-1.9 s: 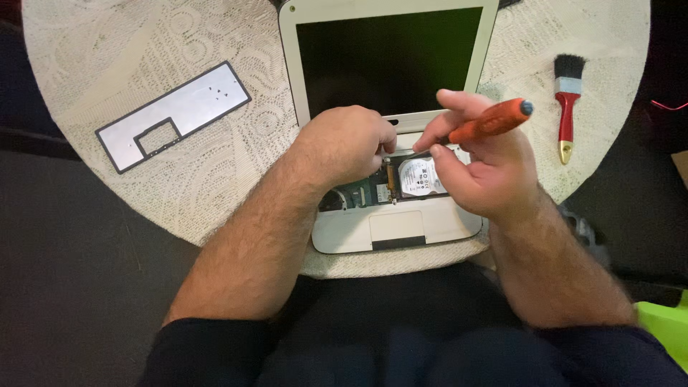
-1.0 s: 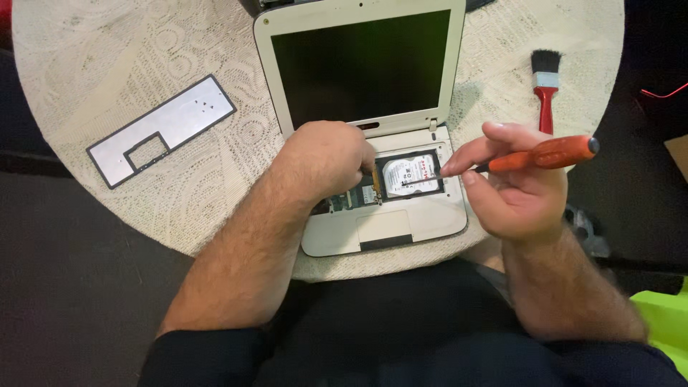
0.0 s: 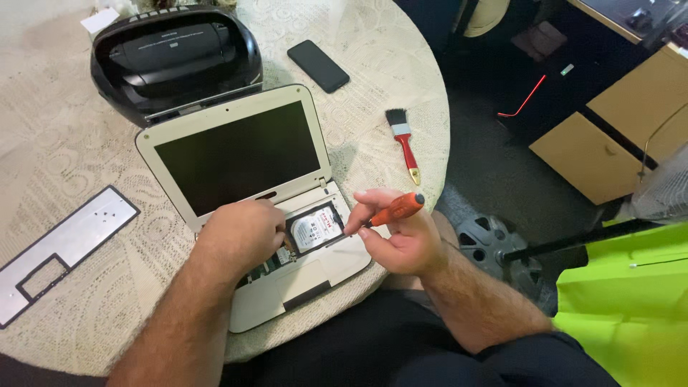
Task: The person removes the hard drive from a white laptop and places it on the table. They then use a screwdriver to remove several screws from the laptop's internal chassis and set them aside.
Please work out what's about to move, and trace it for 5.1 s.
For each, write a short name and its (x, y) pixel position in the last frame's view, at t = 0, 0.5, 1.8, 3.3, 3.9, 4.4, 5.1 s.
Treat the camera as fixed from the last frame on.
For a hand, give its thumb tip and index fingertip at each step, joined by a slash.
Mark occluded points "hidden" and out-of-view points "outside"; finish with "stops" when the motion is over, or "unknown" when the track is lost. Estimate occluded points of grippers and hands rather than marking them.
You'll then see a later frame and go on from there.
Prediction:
orange-handled screwdriver: (376, 219) (379, 224) (351, 195) (343, 190) stops
laptop hard drive in black caddy: (315, 228) (315, 228) (315, 226) (316, 222) (338, 243) (338, 248) (337, 250)
left hand: (282, 234)/(278, 234) (282, 233)/(277, 234) (276, 236)/(274, 234) (277, 226)/(272, 226) (296, 251)/(295, 248) (294, 253)/(296, 250) (289, 240)/(298, 234)
right hand: (356, 229)/(353, 194) (363, 231)/(360, 195) (366, 231)/(352, 189) (339, 203)/(346, 205) (359, 231)/(365, 230) (353, 271)/(347, 219) (352, 272)/(341, 227)

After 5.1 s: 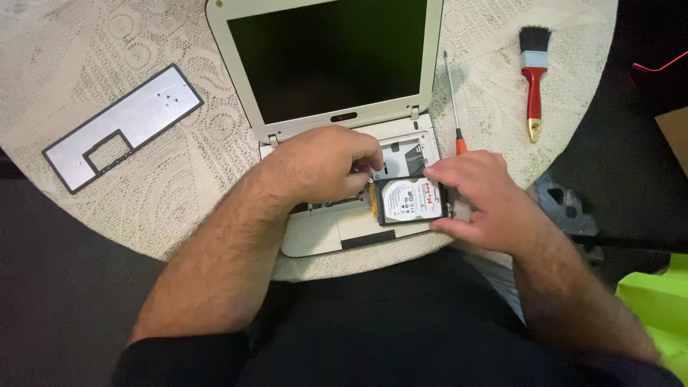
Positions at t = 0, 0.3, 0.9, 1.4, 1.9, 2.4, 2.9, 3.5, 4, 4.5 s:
laptop hard drive in black caddy: (411, 200) (411, 200) (408, 201) (407, 199) (406, 200) (409, 200) (404, 200) (405, 197) (387, 201) (226, 197)
left hand: (362, 178)/(374, 172) (364, 181)/(376, 175) (365, 186)/(377, 184) (367, 173)/(378, 170) (365, 175)/(374, 175) (392, 202)/(397, 202) (393, 193)/(396, 180) (392, 227)/(407, 181) (383, 229)/(377, 202) (229, 228)/(212, 212)
right hand: (423, 229)/(424, 175) (423, 229)/(423, 176) (423, 229)/(420, 178) (421, 228)/(420, 176) (420, 228)/(418, 177) (420, 232)/(418, 173) (419, 228)/(417, 171) (420, 229)/(421, 166) (436, 233)/(445, 151) (467, 220)/(455, 159)

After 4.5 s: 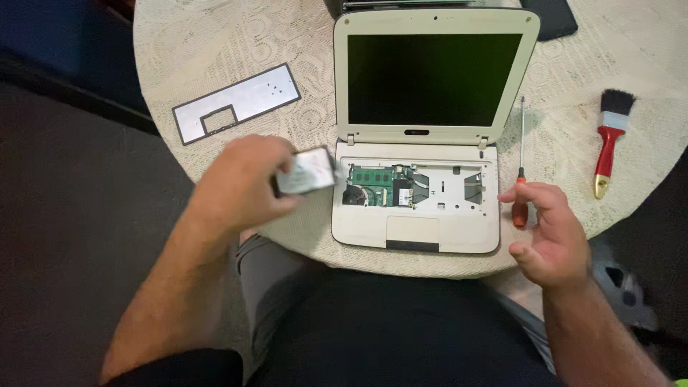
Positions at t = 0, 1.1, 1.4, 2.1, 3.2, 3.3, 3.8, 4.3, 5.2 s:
orange-handled screwdriver: (521, 172) (521, 172) (521, 172) (521, 172) (521, 172) (522, 173) (552, 171) (605, 178) (456, 154)
laptop hard drive in black caddy: (304, 172) (277, 123) stops
left hand: (297, 199)/(289, 181) (270, 146)/(255, 127) (271, 145)/(260, 125) (350, 219)/(341, 186) (358, 243)/(350, 187) (354, 219)/(346, 182) (394, 172)/(400, 168) (393, 163)/(400, 166) (396, 187)/(390, 191)
right hand: (514, 248)/(514, 191) (510, 250)/(510, 192) (506, 248)/(507, 195) (492, 216)/(495, 200) (507, 205)/(508, 194) (513, 205)/(514, 193) (543, 208)/(551, 186) (635, 203)/(682, 177) (449, 156)/(491, 116)

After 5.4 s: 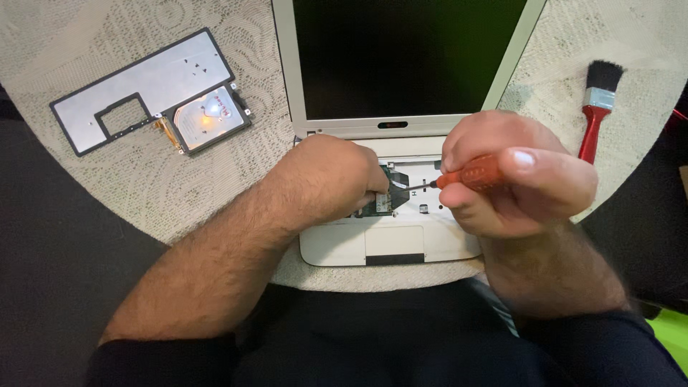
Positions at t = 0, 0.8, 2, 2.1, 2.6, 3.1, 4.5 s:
orange-handled screwdriver: (449, 181) (449, 186) (434, 175) (433, 171) (429, 165) (422, 161) (446, 159)
left hand: (363, 195)/(365, 200) (364, 196)/(360, 200) (419, 201)/(399, 189) (418, 202)/(401, 188) (406, 193)/(408, 191) (414, 206)/(402, 181) (377, 191)/(368, 193)
right hand: (446, 193)/(514, 163) (504, 202)/(478, 180) (416, 213)/(425, 156) (411, 205)/(419, 156) (437, 185)/(418, 134) (413, 178)/(408, 144) (427, 175)/(422, 128)

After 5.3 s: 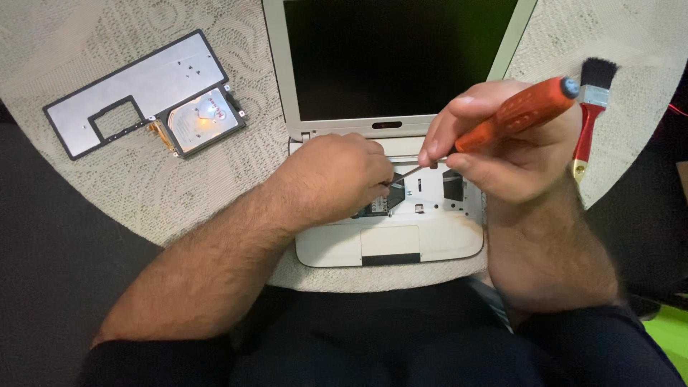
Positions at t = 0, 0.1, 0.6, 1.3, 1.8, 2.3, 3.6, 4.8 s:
orange-handled screwdriver: (469, 143) (476, 138) (518, 106) (513, 106) (512, 105) (539, 80) (515, 97) (518, 95)
small wireless card with white label: (378, 203) (378, 203) (383, 208) (382, 208) (383, 209) (297, 151) (154, 92) (149, 88)
left hand: (388, 187)/(372, 188) (382, 192)/(369, 187) (375, 198)/(369, 200) (369, 192)/(378, 201) (369, 194)/(381, 198) (295, 136)/(312, 153) (158, 77)/(167, 78) (152, 97)/(163, 81)
right hand: (447, 156)/(458, 106) (457, 154)/(469, 100) (494, 125)/(517, 63) (491, 125)/(511, 58) (493, 125)/(507, 58) (517, 91)/(543, 30) (502, 109)/(519, 53) (505, 104)/(521, 53)

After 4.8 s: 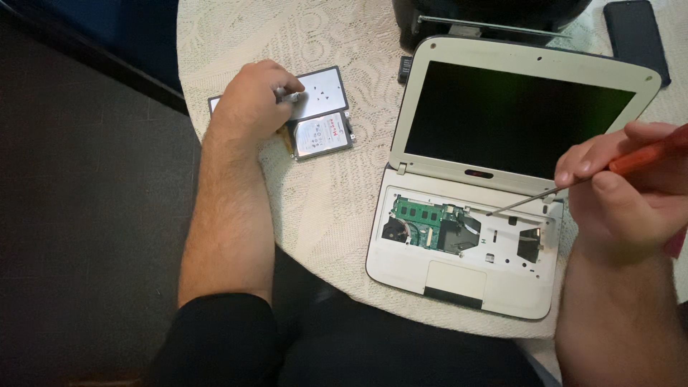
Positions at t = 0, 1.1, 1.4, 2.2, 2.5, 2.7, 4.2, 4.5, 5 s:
orange-handled screwdriver: (615, 167) outside (584, 287) (558, 292) (593, 295) outside (686, 290) (677, 286) (649, 291)
left hand: (291, 104)/(301, 94) (389, 214)/(388, 140) (395, 184)/(380, 129) (406, 161)/(399, 120) (394, 182)/(386, 132) (395, 239)/(394, 194) (403, 90)/(399, 60) (411, 87)/(412, 66) (418, 93)/(415, 69)
right hand: (599, 173)/(624, 131) (662, 279)/outside (571, 295)/(587, 308) (518, 316)/(552, 289) (569, 301)/(566, 286) outside/(672, 329) (676, 313)/outside (665, 309)/outside (673, 335)/(680, 307)

